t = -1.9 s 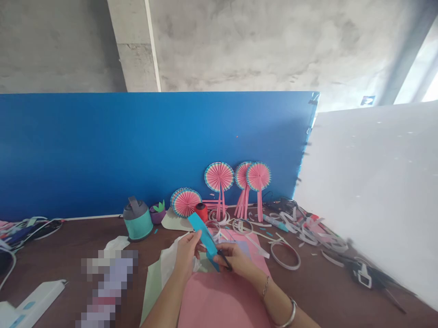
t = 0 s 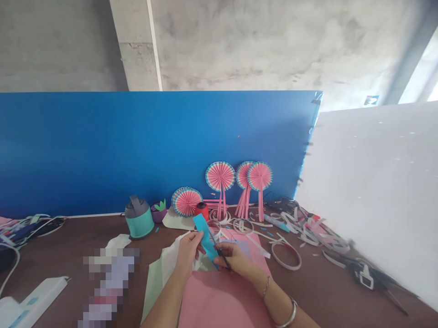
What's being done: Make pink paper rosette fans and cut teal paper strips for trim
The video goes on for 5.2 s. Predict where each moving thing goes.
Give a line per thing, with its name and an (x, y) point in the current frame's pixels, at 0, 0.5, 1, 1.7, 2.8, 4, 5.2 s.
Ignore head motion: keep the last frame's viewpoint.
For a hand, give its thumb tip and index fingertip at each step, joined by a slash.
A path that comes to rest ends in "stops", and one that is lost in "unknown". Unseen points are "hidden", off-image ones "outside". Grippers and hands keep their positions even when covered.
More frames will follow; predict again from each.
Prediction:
teal paper strip: (207, 239) (207, 238) (211, 243) (212, 243) (211, 242) (210, 243) (217, 246)
black-handled scissors: (218, 248) (220, 252) (222, 253) (222, 253) (222, 251) (224, 242) (231, 240)
left hand: (205, 231)/(204, 243) (206, 231)/(203, 244) (210, 234)/(208, 246) (210, 234)/(208, 246) (210, 234)/(207, 246) (209, 234)/(208, 245) (209, 239)/(206, 224)
right hand: (213, 262)/(210, 255) (216, 264)/(209, 257) (216, 260)/(208, 254) (216, 261)/(208, 254) (219, 260)/(209, 254) (218, 245)/(217, 248) (228, 247)/(225, 231)

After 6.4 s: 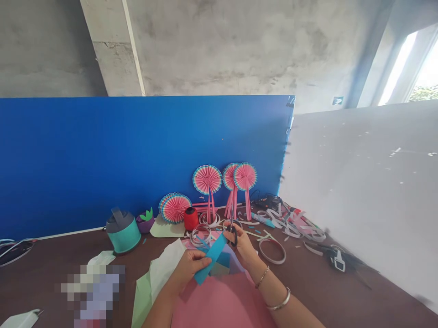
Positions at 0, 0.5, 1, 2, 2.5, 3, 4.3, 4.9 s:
teal paper strip: (211, 257) (208, 248) (190, 235) (192, 235) (192, 237) (192, 239) (193, 241) (195, 244)
black-handled scissors: (231, 230) (231, 228) (207, 257) stops
left hand: (214, 258)/(211, 267) (206, 251)/(203, 260) (189, 236)/(190, 237) (193, 237)/(193, 236) (193, 237)/(193, 236) (192, 237)/(192, 236) stops
right hand: (224, 234)/(226, 226) (226, 229)/(225, 225) (201, 265)/(200, 265) (199, 269)/(200, 265) (200, 268)/(201, 266) (199, 266)/(201, 267) stops

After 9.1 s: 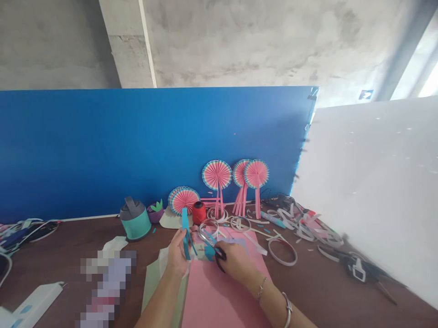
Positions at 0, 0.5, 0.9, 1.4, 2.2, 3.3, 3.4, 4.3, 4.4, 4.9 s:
teal paper strip: (186, 232) (181, 231) (191, 229) (196, 233) (200, 235) (207, 237) stops
left hand: (188, 229)/(189, 230) (182, 228)/(183, 227) (191, 226)/(194, 226) (193, 226)/(196, 225) (198, 229)/(200, 233) (209, 236)/(209, 229) stops
right hand: (222, 257)/(217, 254) (222, 256)/(216, 254) (213, 252)/(210, 247) (212, 257)/(209, 257) (211, 264)/(207, 262) (212, 261)/(210, 258) stops

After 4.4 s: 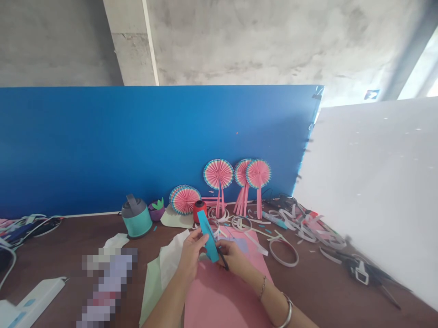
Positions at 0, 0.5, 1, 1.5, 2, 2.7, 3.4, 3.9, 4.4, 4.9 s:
teal paper strip: (208, 237) (208, 237) (207, 238) (209, 242) (209, 243) (209, 244) (210, 244) (213, 248) stops
left hand: (210, 235)/(210, 229) (210, 235)/(210, 229) (202, 228)/(205, 234) (205, 230)/(204, 239) (205, 231)/(204, 239) (206, 231)/(205, 240) (206, 230)/(205, 240) (209, 233)/(208, 242) stops

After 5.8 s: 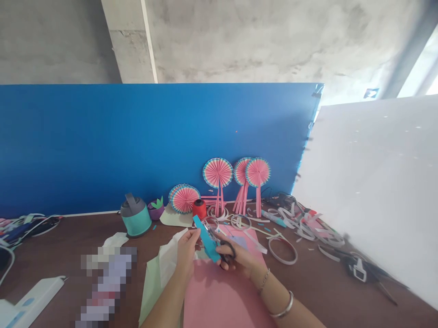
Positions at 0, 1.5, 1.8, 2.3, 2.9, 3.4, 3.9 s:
black-handled scissors: (222, 244) (218, 245) (221, 242) (220, 242) (215, 251) stops
left hand: (202, 228)/(201, 238) (197, 226)/(197, 228) (205, 227)/(208, 234) (202, 228)/(202, 235) (200, 227)/(198, 235) stops
right hand: (216, 247)/(210, 241) (211, 257)/(209, 245) (216, 252)/(212, 242) (212, 248)/(210, 245) (206, 260)/(208, 254) stops

